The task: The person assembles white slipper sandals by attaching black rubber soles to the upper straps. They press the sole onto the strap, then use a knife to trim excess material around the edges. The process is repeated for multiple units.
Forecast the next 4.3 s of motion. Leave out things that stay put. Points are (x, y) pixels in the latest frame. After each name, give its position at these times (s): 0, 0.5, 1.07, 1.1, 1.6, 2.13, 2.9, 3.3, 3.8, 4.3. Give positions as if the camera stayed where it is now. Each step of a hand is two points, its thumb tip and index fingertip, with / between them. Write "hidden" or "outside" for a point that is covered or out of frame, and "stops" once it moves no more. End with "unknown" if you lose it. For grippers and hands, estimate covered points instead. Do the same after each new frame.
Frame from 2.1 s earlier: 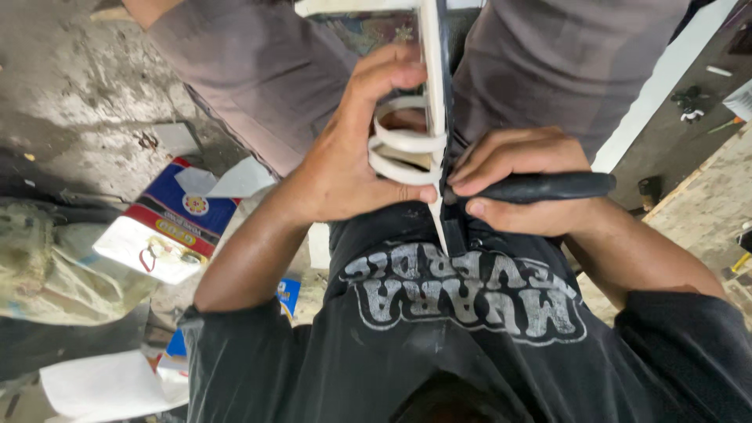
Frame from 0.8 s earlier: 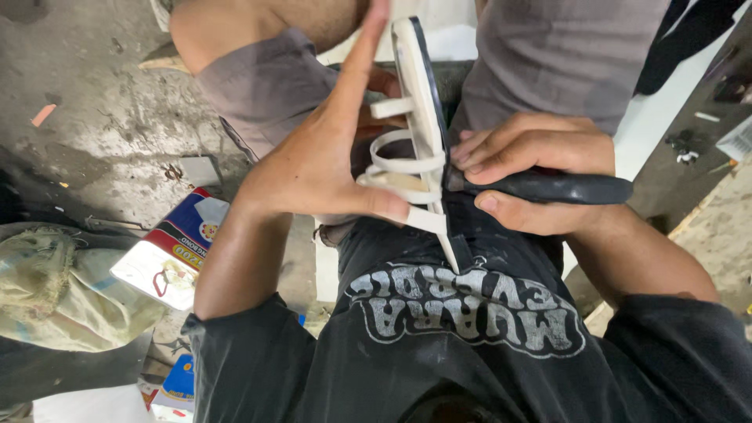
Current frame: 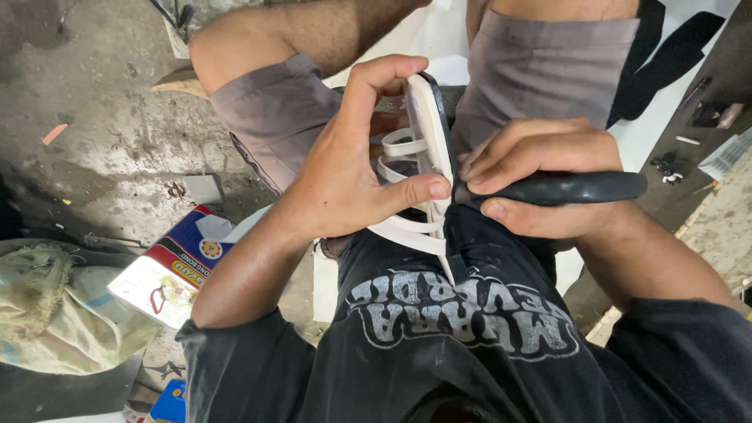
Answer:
white strappy sandal with black sole: (428, 176) (440, 159) (434, 168) (433, 167) (439, 167) (447, 163) (424, 188) (428, 178) (432, 176) (437, 169)
black-handled knife: (555, 189) (589, 175) (578, 175) (574, 175) (556, 177) (641, 127) (530, 202) (529, 219) (529, 215) (545, 198)
left hand: (444, 191)/(405, 72) (461, 161)/(441, 61) (445, 201)/(422, 72) (445, 200)/(421, 71) (454, 203)/(428, 76) (452, 122)/(439, 71) (442, 229)/(461, 157) (447, 231)/(468, 168) (450, 227)/(477, 189) (467, 215)/(480, 159)
right hand: (485, 205)/(484, 182) (508, 185)/(506, 154) (503, 196)/(498, 174) (503, 199)/(497, 177) (493, 205)/(486, 189) (548, 164)/(543, 122) (477, 227)/(471, 210) (481, 234)/(479, 219) (483, 229)/(480, 214) (484, 221)/(481, 184)

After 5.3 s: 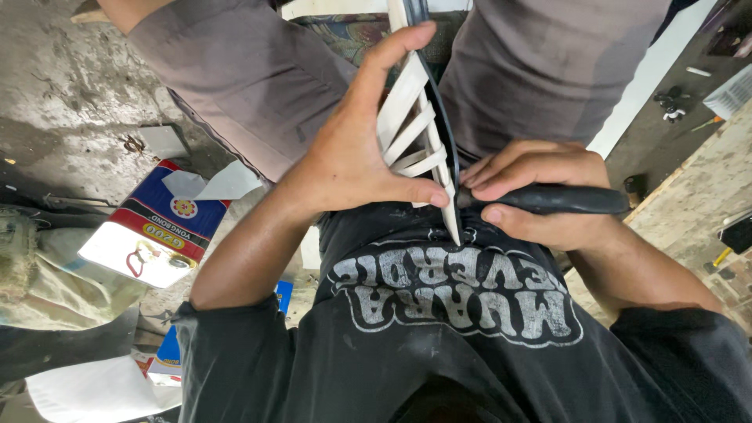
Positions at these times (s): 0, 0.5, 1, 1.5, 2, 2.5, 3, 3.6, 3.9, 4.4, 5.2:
white strappy sandal with black sole: (421, 118) (427, 126) (433, 129) (440, 135) (452, 139) (444, 148) (448, 156) (449, 157) (451, 158) (450, 164) (468, 169)
black-handled knife: (543, 199) (546, 200) (551, 213) (565, 210) (584, 204) (570, 202) (562, 203) (564, 183) (576, 178) (567, 168) (629, 148)
left hand: (443, 206)/(415, 37) (443, 212)/(427, 77) (448, 215)/(444, 94) (441, 209)/(458, 115) (437, 217)/(465, 111) (449, 203)/(430, 31) (445, 195)/(430, 47) (443, 186)/(439, 53) (449, 182)/(441, 48) (446, 173)/(443, 60) (476, 172)/(461, 45)
right hand: (482, 213)/(481, 193) (481, 226)/(477, 209) (486, 225)/(486, 204) (496, 227)/(496, 206) (513, 228)/(512, 206) (507, 227)/(503, 208) (503, 225)/(503, 206) (505, 211)/(503, 189) (509, 208)/(504, 186) (514, 195)/(513, 170) (561, 152)/(572, 117)

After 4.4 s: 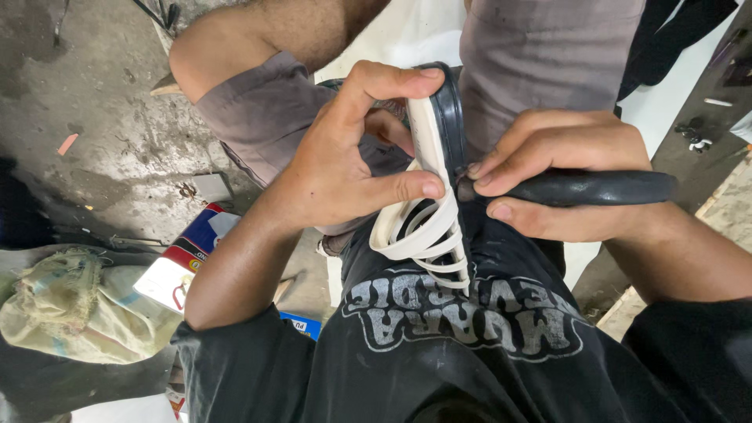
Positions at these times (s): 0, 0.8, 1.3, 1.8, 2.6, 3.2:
white strappy sandal with black sole: (437, 182) (445, 184) (501, 186) (499, 91) (469, 117) (463, 111)
black-handled knife: (570, 188) (631, 166) (583, 157) stops
left hand: (436, 190)/(424, 94) (457, 187)/(427, 82) (510, 201)/(469, 47) (377, 139)/(361, 42) (415, 88)/(434, 78) (429, 114)/(438, 87)
right hand: (499, 209)/(494, 186) (540, 169)/(544, 137) (571, 172)/(577, 68) (666, 87)/(673, 22) (495, 185)/(474, 175) (469, 170)/(454, 157)

